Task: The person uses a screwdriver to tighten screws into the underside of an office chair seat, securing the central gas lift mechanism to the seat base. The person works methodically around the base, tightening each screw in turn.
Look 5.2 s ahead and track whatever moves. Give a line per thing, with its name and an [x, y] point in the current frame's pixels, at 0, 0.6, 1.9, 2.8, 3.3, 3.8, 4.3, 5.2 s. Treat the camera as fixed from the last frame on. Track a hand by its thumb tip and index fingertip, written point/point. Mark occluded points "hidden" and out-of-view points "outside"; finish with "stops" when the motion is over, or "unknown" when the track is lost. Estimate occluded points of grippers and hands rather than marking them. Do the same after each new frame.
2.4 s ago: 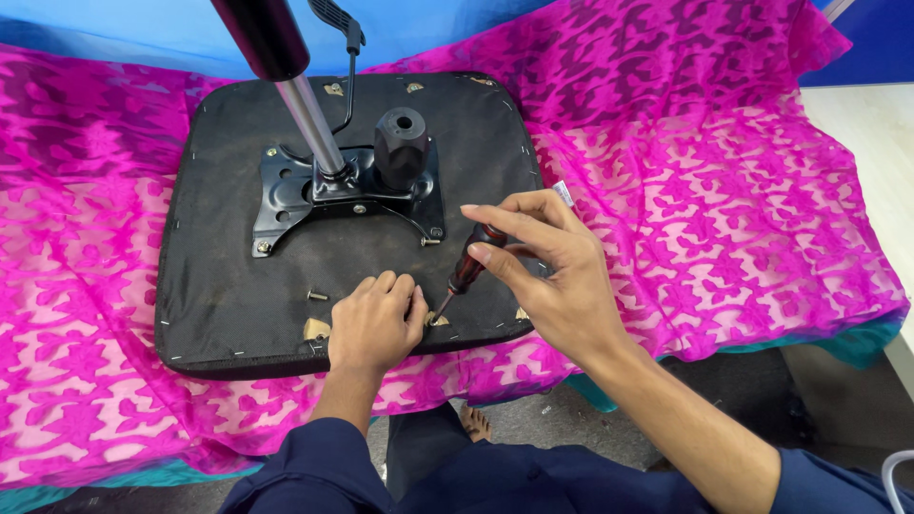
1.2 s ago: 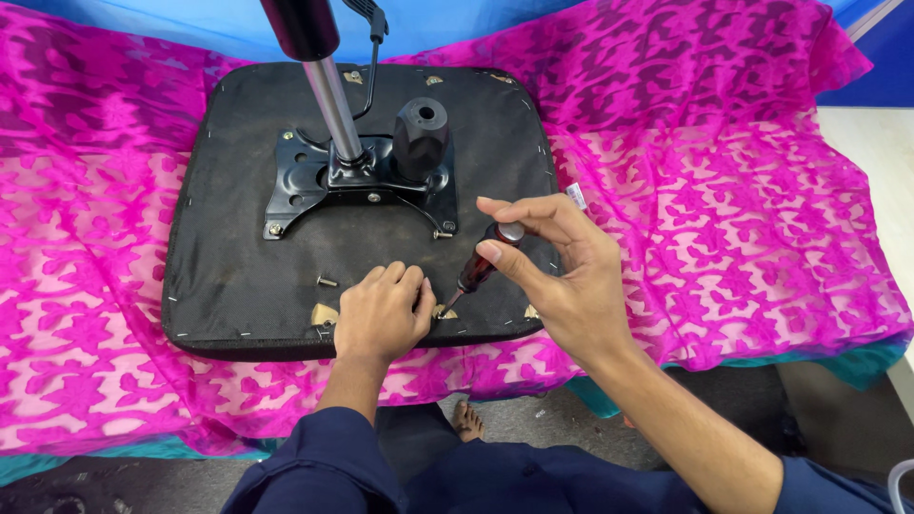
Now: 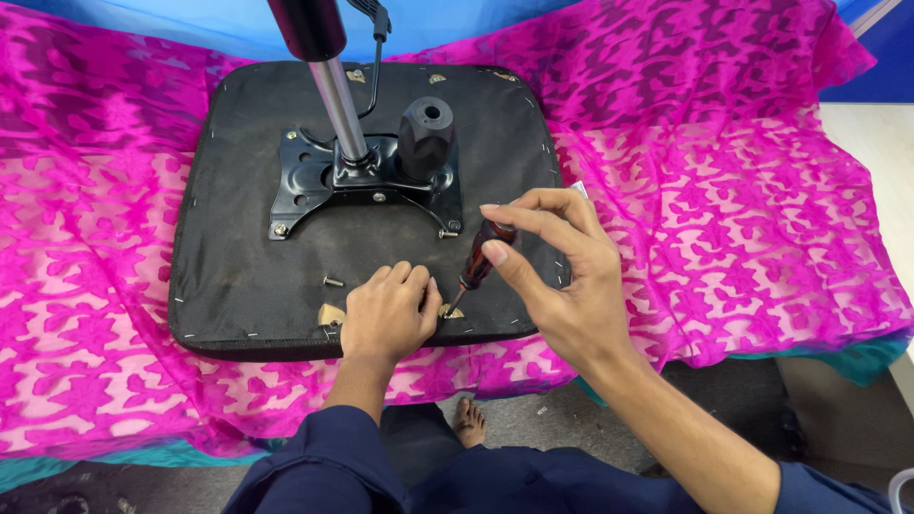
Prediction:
screwdriver with dark red handle: [476, 267] [471, 267] [465, 262] [421, 245] [424, 255] [445, 267] [436, 279] [436, 275]
right hand: [491, 253]/[490, 217] [476, 244]/[484, 226] [471, 232]/[480, 201] [426, 212]/[409, 190] [418, 241]/[437, 202] [452, 255]/[457, 212] [446, 279]/[441, 249] [455, 268]/[451, 239]

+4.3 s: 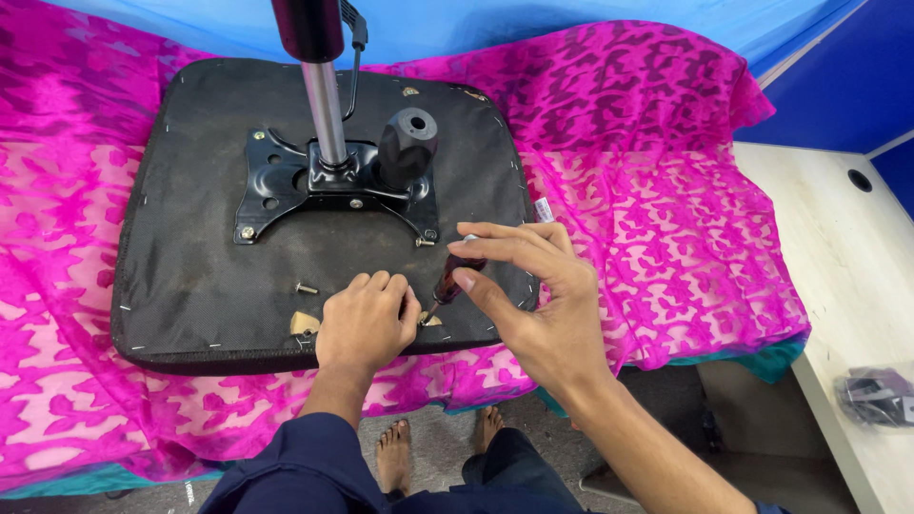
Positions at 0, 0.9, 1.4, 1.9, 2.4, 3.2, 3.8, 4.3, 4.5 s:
left hand: [408, 291]/[395, 302] [412, 284]/[397, 300] [408, 273]/[398, 298] stops
right hand: [459, 281]/[456, 252] [469, 271]/[466, 242] [463, 267]/[467, 236] [467, 268]/[461, 240] [456, 265]/[460, 227] [467, 268]/[470, 244] [482, 270]/[479, 235] [495, 258]/[487, 229] [486, 262]/[487, 233]

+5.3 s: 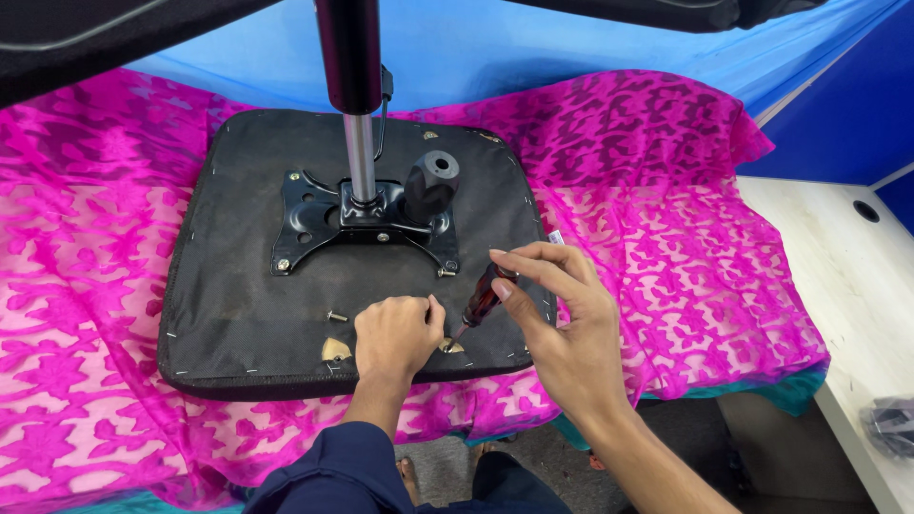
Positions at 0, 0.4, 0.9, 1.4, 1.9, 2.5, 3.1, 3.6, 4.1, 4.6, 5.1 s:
right hand: [497, 290]/[495, 257] [502, 289]/[494, 259] [507, 295]/[514, 271] [508, 284]/[503, 251] [489, 281]/[492, 247] [487, 281]/[495, 265] [487, 285]/[486, 259] [482, 290]/[502, 247] [504, 279]/[483, 255] [501, 278]/[494, 235] [484, 295]/[514, 251]

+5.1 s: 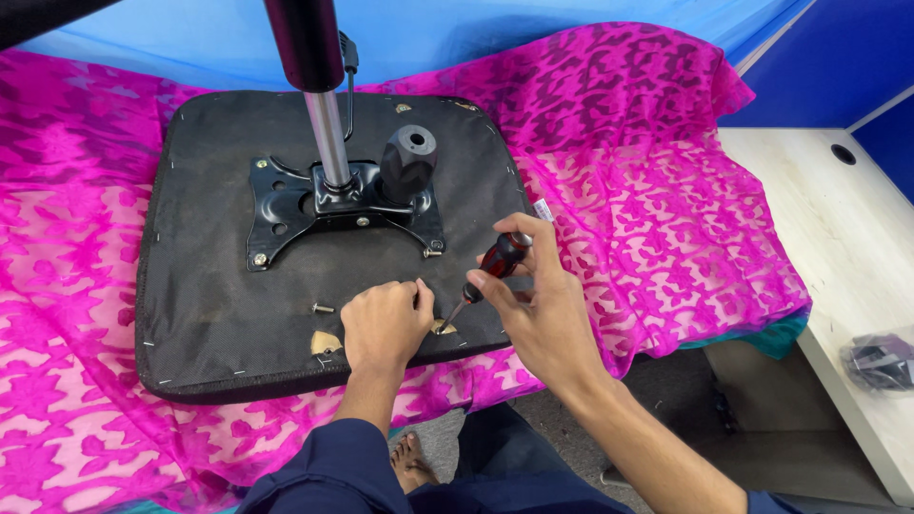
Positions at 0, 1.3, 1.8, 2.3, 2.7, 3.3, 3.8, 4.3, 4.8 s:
screwdriver with dark red handle: [486, 277] [609, 292] [613, 292] [605, 280] [595, 272] [592, 270] [597, 272] stops
right hand: [474, 275]/[502, 226] [608, 290]/[644, 257] [615, 289]/[653, 256] [602, 264]/[633, 224] [597, 250]/[618, 208] [589, 262]/[602, 209] [598, 249]/[615, 209] [620, 256]/[624, 216] [618, 252]/[632, 216]

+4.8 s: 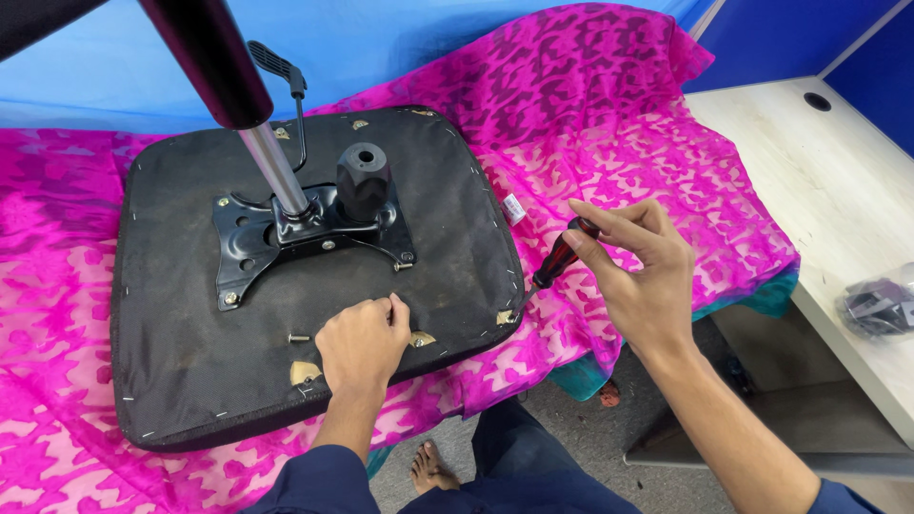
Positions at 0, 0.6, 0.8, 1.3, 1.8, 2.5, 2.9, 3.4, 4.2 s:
screwdriver with dark red handle: [554, 264] [532, 270] [516, 278] [490, 277] [506, 275] [518, 274] [525, 267] [521, 266] [512, 270]
right hand: [568, 242]/[577, 204] [532, 248]/[537, 228] [513, 254]/[517, 233] [474, 261]/[471, 242] [507, 251]/[505, 223] [521, 248]/[525, 228] [543, 238]/[535, 208] [535, 241]/[531, 217] [525, 248]/[513, 219]

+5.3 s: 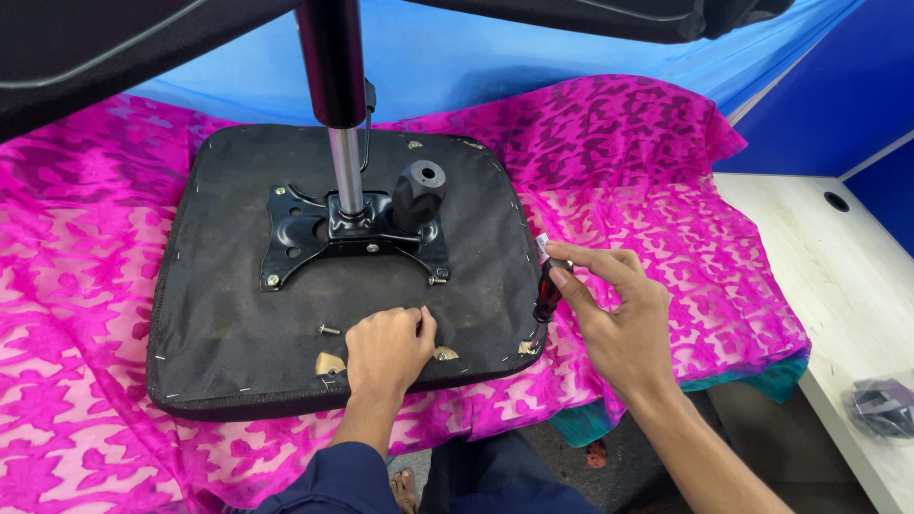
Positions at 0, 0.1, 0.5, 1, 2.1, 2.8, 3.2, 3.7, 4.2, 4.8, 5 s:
screwdriver with dark red handle: [547, 297] [549, 297] [548, 299] [559, 304] [569, 306] [577, 305] [579, 305] [577, 301] [568, 299] [567, 295] [557, 299]
right hand: [553, 278]/[553, 245] [558, 276]/[553, 244] [552, 280]/[551, 248] [565, 292]/[570, 264] [582, 289]/[586, 261] [588, 285]/[611, 263] [593, 285]/[603, 262] [589, 284]/[601, 256] [586, 280]/[583, 258] [592, 270]/[580, 248] [576, 275]/[557, 258]

